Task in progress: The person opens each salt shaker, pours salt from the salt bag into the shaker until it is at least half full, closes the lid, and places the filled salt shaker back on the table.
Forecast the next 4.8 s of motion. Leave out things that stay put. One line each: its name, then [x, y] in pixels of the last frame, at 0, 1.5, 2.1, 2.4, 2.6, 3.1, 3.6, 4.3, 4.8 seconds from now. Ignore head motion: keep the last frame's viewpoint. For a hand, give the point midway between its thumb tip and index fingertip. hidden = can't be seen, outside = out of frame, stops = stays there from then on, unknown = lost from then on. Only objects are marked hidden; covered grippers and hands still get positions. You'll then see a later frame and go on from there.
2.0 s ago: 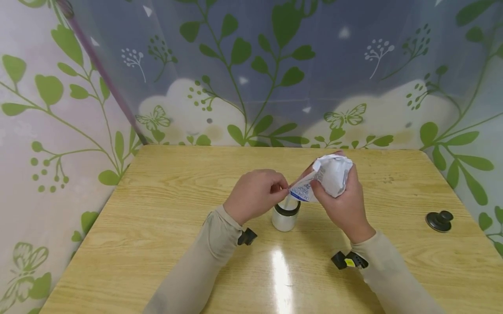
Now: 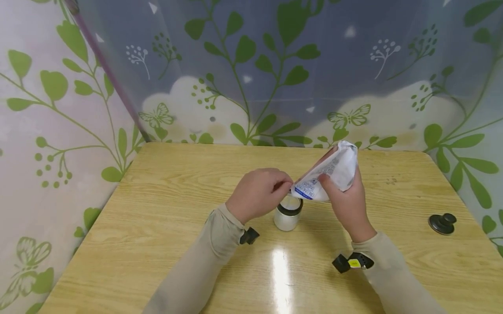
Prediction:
white salt bag: [330, 174] [367, 205] [423, 247] [419, 264] [420, 266] [402, 237] [407, 209] [400, 216] [398, 216]
left hand: [290, 185] [320, 200] [351, 220] [358, 226] [359, 229] [331, 209] [299, 186] [295, 200] [293, 206]
right hand: [326, 164] [337, 182] [382, 207] [399, 212] [385, 221] [390, 214] [402, 197] [396, 203] [429, 214]

